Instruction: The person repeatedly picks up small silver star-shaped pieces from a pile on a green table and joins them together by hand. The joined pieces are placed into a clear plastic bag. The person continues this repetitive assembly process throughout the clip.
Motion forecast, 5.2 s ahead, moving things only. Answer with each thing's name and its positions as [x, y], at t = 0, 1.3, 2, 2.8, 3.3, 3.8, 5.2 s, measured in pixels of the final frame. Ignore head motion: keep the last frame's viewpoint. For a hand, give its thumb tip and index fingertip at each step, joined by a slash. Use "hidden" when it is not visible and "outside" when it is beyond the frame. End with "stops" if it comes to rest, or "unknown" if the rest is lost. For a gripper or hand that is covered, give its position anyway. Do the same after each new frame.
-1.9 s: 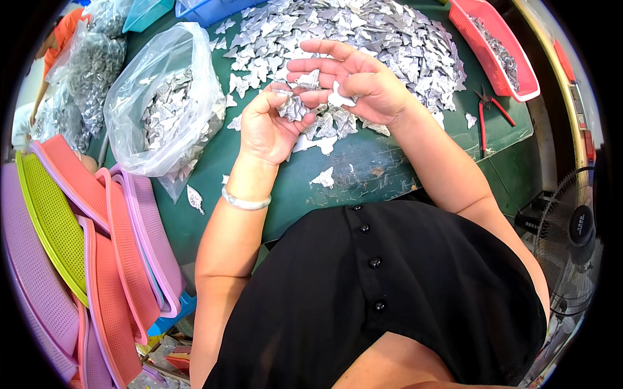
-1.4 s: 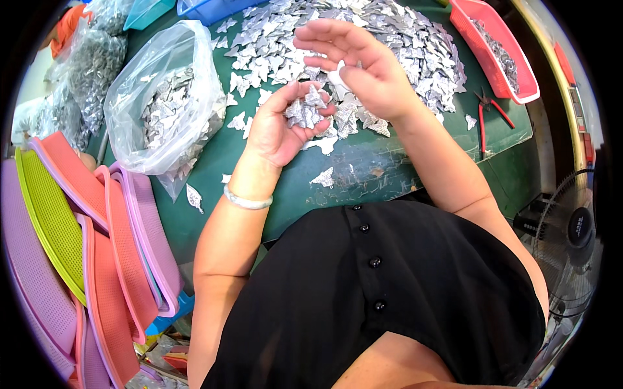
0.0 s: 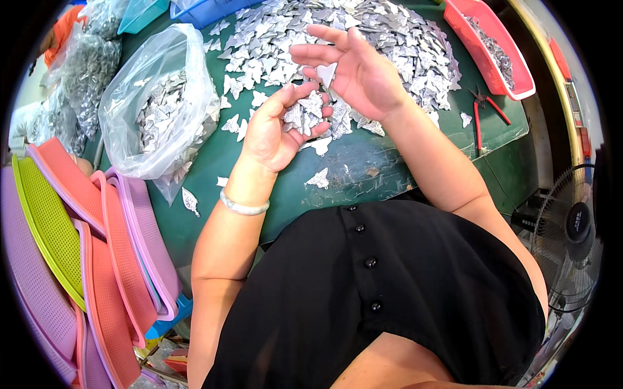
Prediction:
handful of silver pieces: [305, 113] [259, 87] [169, 86] hidden hidden hidden hidden
handful of silver pieces: hidden hidden hidden [350, 24] [316, 89] stops
left hand: [286, 85]/[316, 86] [253, 68]/[262, 52] [180, 72]/[174, 57] [288, 81]/[287, 69] [305, 95]/[299, 67] [266, 84]/[282, 72] [272, 90]/[275, 91]
right hand: [355, 28]/[308, 34] [339, 71]/[345, 35] [359, 57]/[350, 40] [347, 8]/[332, 4] [318, 65]/[300, 70] stops

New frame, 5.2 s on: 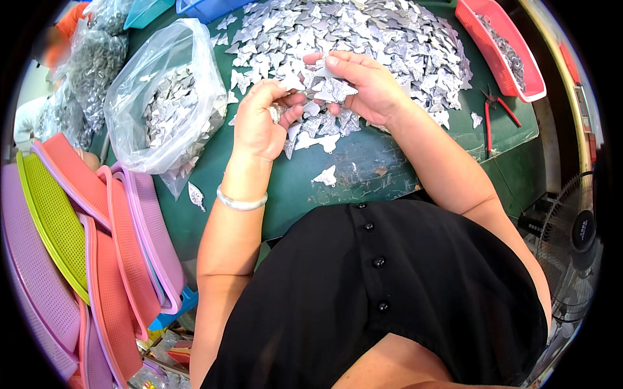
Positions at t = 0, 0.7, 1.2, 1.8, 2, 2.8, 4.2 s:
handful of silver pieces: [324, 86] [326, 90] [328, 84] [329, 83] [330, 83] [328, 85] [304, 96]
left hand: [280, 85]/[282, 86] [299, 85]/[300, 80] [308, 88]/[311, 97] [301, 87]/[300, 93] [301, 86]/[301, 91] [306, 104]/[315, 72] [295, 83]/[307, 82]
right hand: [331, 58]/[310, 64] [329, 61]/[308, 65] [334, 54]/[312, 53] [340, 48]/[321, 52] [340, 47]/[323, 52] [347, 43]/[325, 43] [338, 44]/[319, 46]

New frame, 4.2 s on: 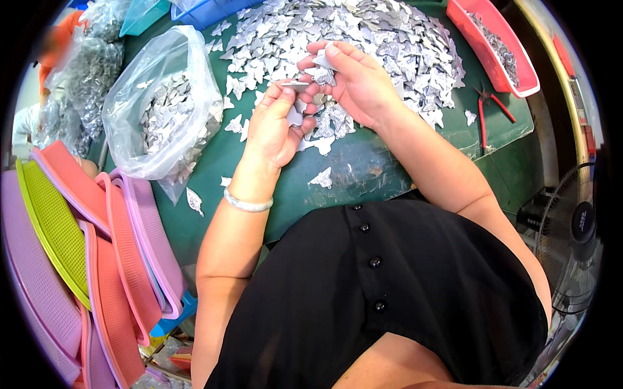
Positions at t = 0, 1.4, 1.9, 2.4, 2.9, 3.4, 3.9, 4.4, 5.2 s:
handful of silver pieces: [298, 99] [298, 106] [300, 100] [303, 103] [172, 82] hidden hidden hidden hidden
left hand: [289, 87]/[301, 86] [294, 87]/[303, 76] [270, 78]/[306, 73] [276, 80]/[318, 70] [147, 58]/[174, 33] [263, 109]/[258, 89] [314, 117]/[302, 96] [315, 108]/[306, 90] [284, 67]/[301, 63]
right hand: [330, 47]/[312, 50] [336, 41]/[308, 33] [321, 53]/[295, 39] [501, 17]/[499, 10] [397, 83]/[387, 30] [388, 59]/[381, 38] [384, 61]/[380, 42] [385, 43]/[383, 30] [329, 45]/[319, 44]

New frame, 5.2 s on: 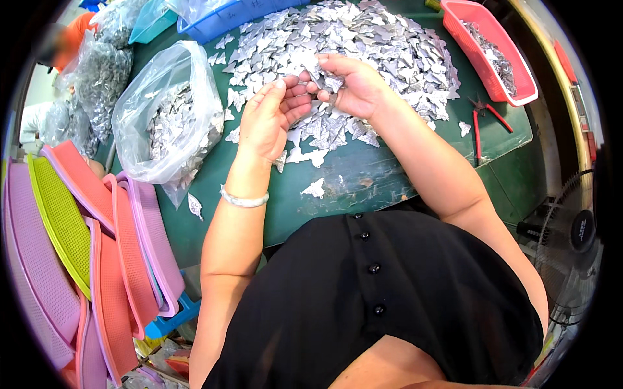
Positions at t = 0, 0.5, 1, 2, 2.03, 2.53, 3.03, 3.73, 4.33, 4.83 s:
handful of silver pieces: [323, 78] [308, 104] [312, 96] [307, 106] [307, 106] [308, 103] [307, 107] [295, 117] stops
left hand: [280, 83]/[297, 79] [281, 86]/[287, 81] [274, 89]/[293, 89] [277, 97]/[288, 94] [280, 97]/[290, 95] [281, 100]/[286, 100] [297, 96]/[300, 99] [279, 92]/[298, 94] [286, 97]/[295, 86] [272, 87]/[309, 85]
right hand: [322, 62]/[314, 60] [309, 95]/[297, 87] [323, 88]/[298, 67] [312, 89]/[296, 59] [312, 88]/[297, 60] [323, 73]/[301, 62] [325, 106]/[293, 65] [313, 85]/[304, 69] [336, 47]/[311, 60] [331, 28]/[269, 53]

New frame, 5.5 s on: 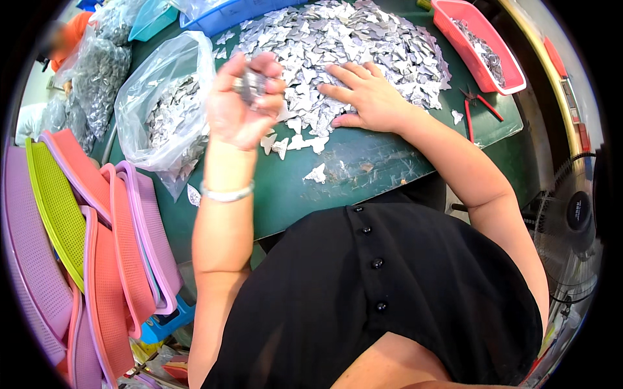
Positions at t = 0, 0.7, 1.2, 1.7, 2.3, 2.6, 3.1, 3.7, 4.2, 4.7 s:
handful of silver pieces: [251, 86] [160, 96] [154, 100] [155, 100] [159, 100] hidden hidden hidden hidden hidden
handful of silver pieces: hidden hidden hidden [356, 59] [351, 43] [331, 51] [318, 72] [316, 82] stops
left hand: [231, 56]/[264, 57] [141, 82]/[165, 70] [127, 93]/[156, 70] [127, 96]/[155, 68] [127, 96]/[155, 69] [143, 89]/[161, 79] [279, 67]/[277, 57] [264, 82]/[271, 76] [275, 78]/[281, 77] [283, 80]/[282, 72]
right hand: [339, 122]/[325, 87] [339, 108]/[329, 94] [341, 97]/[332, 87] [347, 62]/[347, 57] [348, 26]/[335, 31] [346, 19]/[322, 33] [333, 38]/[303, 56] [320, 52]/[299, 65] [319, 54]/[295, 72] [319, 51]/[295, 71]

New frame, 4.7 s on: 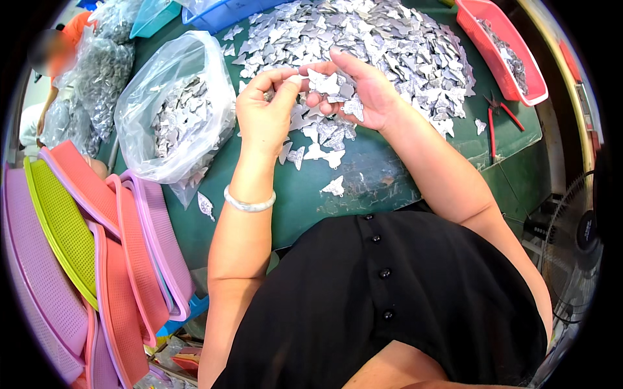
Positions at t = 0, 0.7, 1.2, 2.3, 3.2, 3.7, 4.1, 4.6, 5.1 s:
handful of silver pieces: [334, 89] [326, 96] [331, 77] [325, 80] [310, 96] [307, 102] [302, 100] [320, 104] [322, 113]
left hand: [298, 83]/[297, 74] [302, 84]/[305, 84] [296, 77]/[302, 88] [311, 83]/[302, 78] [287, 75]/[302, 73] [285, 73]/[307, 73] [287, 79]/[303, 76] [297, 81]/[320, 80] [316, 90]/[325, 81]
right hand: [338, 52]/[311, 73] [326, 59]/[308, 81] [334, 58]/[316, 57] [335, 63]/[313, 53] [334, 86]/[304, 57] [332, 91]/[298, 58] [350, 74]/[312, 38] [335, 68]/[311, 42] [363, 29]/[327, 24]

